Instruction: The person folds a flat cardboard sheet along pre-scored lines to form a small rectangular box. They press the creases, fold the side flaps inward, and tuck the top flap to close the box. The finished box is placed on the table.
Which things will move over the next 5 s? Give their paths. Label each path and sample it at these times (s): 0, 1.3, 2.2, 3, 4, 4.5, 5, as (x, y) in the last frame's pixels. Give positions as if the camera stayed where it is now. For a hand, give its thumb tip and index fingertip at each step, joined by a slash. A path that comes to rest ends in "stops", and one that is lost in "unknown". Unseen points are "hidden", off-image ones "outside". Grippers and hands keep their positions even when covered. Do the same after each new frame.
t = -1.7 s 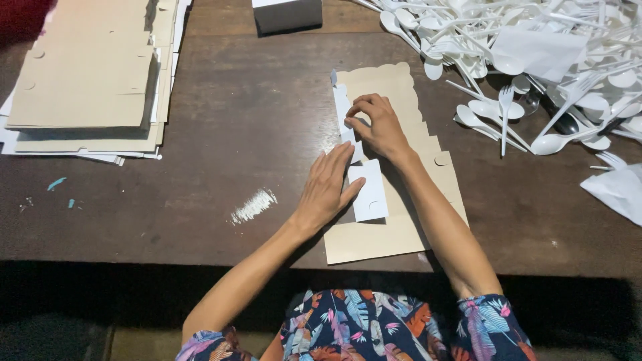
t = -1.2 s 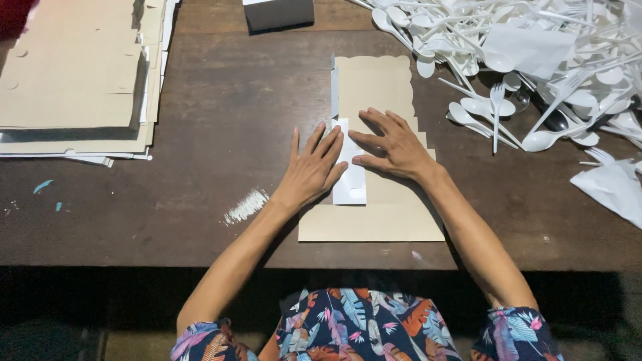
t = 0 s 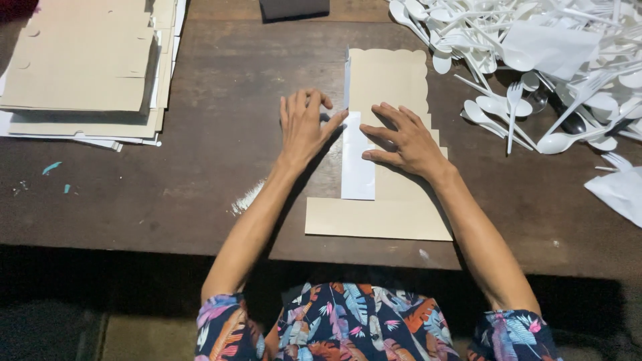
beige and white cardboard box blank: (386, 143) (383, 141) (386, 125) (385, 126) (382, 147) (377, 147) (374, 145)
left hand: (346, 117)/(327, 110) (326, 238)/(324, 195) (351, 170)/(351, 149) (353, 187)/(351, 151) (372, 114)/(331, 82) (352, 81)/(334, 68) (355, 85)/(345, 70)
right hand: (362, 157)/(361, 130) (367, 164)/(354, 150) (361, 189)/(358, 157) (363, 192)/(360, 159) (424, 90)/(435, 87) (398, 59)/(410, 58) (397, 65)/(409, 51)

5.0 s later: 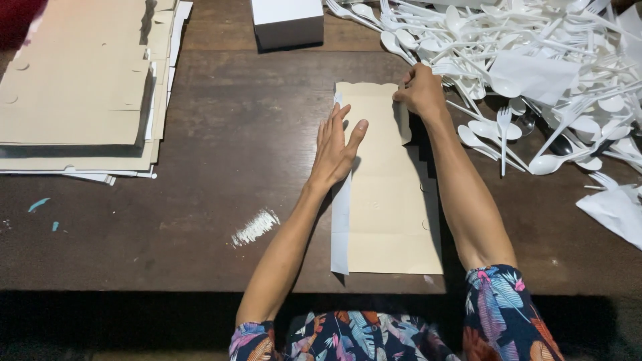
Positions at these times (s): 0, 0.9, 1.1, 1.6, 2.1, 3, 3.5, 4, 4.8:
beige and white cardboard box blank: (379, 175) (376, 180) (376, 179) (377, 177) (378, 175) (377, 174) (387, 169) (389, 166) (378, 165)
left hand: (363, 124)/(350, 105) (399, 107)/(388, 88) (389, 110)/(387, 88) (387, 113)/(386, 94) (391, 134)/(387, 91) (390, 141)/(388, 92) (397, 130)/(388, 83) (397, 127)/(389, 89) (397, 126)/(394, 90)
right hand: (396, 97)/(407, 84) (397, 109)/(385, 91) (396, 105)/(385, 89) (395, 84)/(397, 82) (394, 117)/(396, 93) (393, 121)/(399, 94) (417, 156)/(436, 151) (421, 136)/(433, 151) (401, 159)/(392, 153)

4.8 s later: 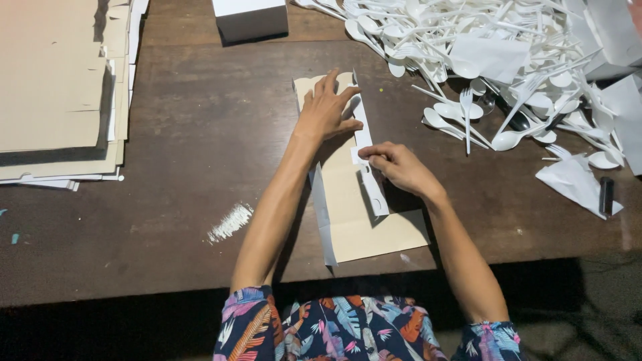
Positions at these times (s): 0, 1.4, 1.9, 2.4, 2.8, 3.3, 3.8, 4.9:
beige and white cardboard box blank: (348, 166) (341, 161) (338, 163) (338, 160) (338, 160) (332, 156) stops
left hand: (364, 127)/(359, 89) (358, 199)/(361, 139) (357, 201)/(360, 141) (357, 200)/(361, 140) (356, 199)/(361, 138) (346, 174)/(366, 143) (360, 230)/(360, 196) (361, 231)/(361, 197)
right hand: (369, 160)/(360, 154) (377, 208)/(381, 157) (364, 134)/(373, 114) (376, 216)/(378, 170) (390, 250)/(396, 205) (376, 212)/(371, 193) (370, 208)/(372, 201) (367, 216)/(362, 182)

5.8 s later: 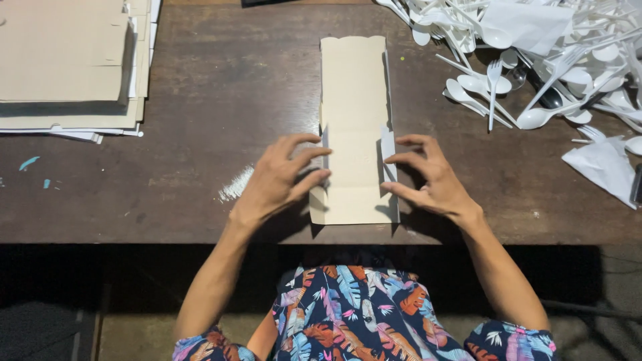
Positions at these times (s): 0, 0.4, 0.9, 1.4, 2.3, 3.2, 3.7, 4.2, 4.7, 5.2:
beige and white cardboard box blank: (355, 130) (356, 131) (361, 129) (363, 130) (360, 129) (364, 123) (363, 119) stops
left hand: (326, 174)/(329, 152) (412, 227)/(392, 201) (405, 220)/(392, 200) (313, 228)/(339, 175) (325, 200)/(315, 176) (333, 185)/(307, 188) (414, 194)/(399, 173) (409, 165)/(404, 163) (411, 160)/(407, 162) (410, 157)/(410, 161)
right hand: (385, 187)/(387, 161) (408, 172)/(418, 161) (403, 162)/(406, 159) (419, 164)/(411, 156) (409, 208)/(406, 173) (406, 196)/(410, 178) (404, 156)/(411, 182) (418, 168)/(433, 144) (415, 162)/(424, 146) (414, 161)/(426, 147)

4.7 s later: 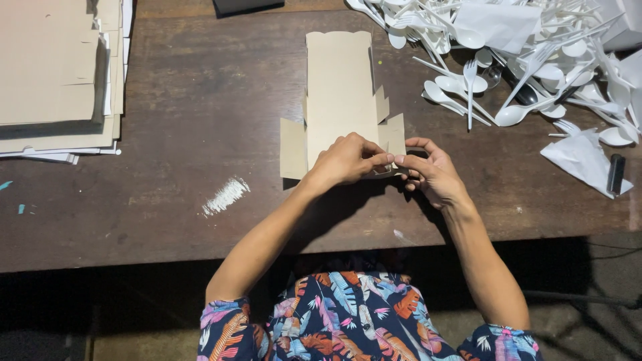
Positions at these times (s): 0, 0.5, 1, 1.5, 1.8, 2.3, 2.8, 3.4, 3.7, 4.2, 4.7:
beige and white cardboard box blank: (343, 118) (342, 117) (342, 116) (341, 116) (342, 116) (341, 117) (336, 117) (326, 120) stops
left hand: (391, 158)/(388, 161) (390, 155)/(391, 160) (390, 157)/(388, 159) (389, 155)/(388, 154) (388, 155)/(389, 157) (392, 158)/(387, 154) (284, 151)/(277, 157) (295, 176)/(296, 178) (298, 174)/(300, 180) (298, 172)/(299, 181) (295, 164)/(299, 176)
right hand: (397, 159)/(405, 144) (396, 158)/(406, 145) (406, 156)/(409, 149) (405, 160)/(403, 150) (401, 160)/(398, 150) (397, 155)/(395, 151) (330, 165)/(340, 149) (305, 165)/(309, 151) (308, 162)/(309, 152) (308, 169)/(303, 154) (311, 172)/(304, 154)

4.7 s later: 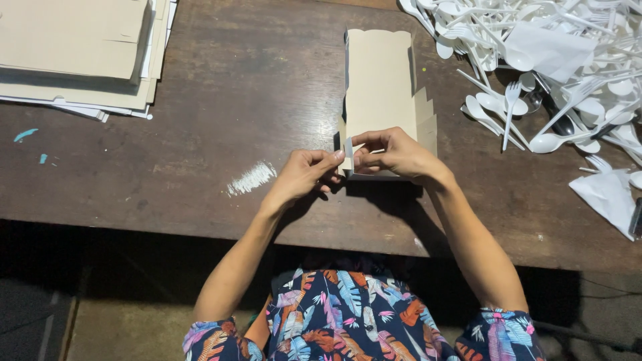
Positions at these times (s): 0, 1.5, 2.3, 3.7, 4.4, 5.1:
beige and white cardboard box blank: (381, 112) (389, 113) (393, 107) (406, 106) (405, 102) (401, 99)
left hand: (345, 154)/(343, 167) (442, 96)/(424, 96) (435, 130)/(423, 121) (430, 148)/(437, 121) (347, 108)/(337, 108) (349, 112)/(349, 80)
right hand: (355, 164)/(349, 146) (442, 130)/(445, 131) (442, 121)/(435, 128) (435, 126)/(441, 121) (423, 137)/(436, 116) (423, 130)/(433, 108)

